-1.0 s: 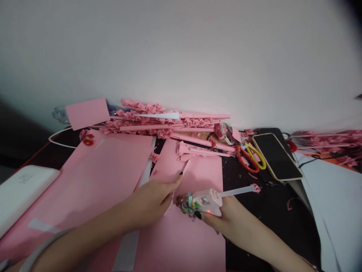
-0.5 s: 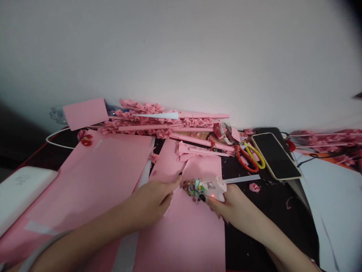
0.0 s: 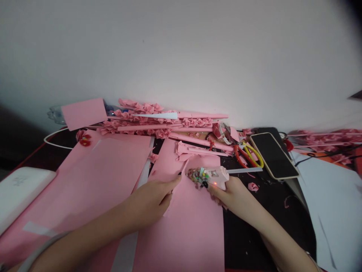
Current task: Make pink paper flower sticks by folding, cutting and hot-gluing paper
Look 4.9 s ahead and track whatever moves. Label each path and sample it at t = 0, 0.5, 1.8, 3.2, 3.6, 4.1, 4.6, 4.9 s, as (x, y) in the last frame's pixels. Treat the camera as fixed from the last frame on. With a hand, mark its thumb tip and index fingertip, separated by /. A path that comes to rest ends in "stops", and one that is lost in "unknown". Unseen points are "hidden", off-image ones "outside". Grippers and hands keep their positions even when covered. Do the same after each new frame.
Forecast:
decorated pink hot glue gun: (210, 178) (213, 167) (212, 169) (209, 177) (209, 178) (206, 183) (205, 187) (203, 189)
right hand: (210, 185)/(215, 197) (212, 174)/(218, 192) (212, 176)/(218, 190) (211, 183)/(216, 194) (211, 186)/(216, 195) (210, 190)/(214, 198) (208, 194)/(211, 201) (207, 198)/(210, 204)

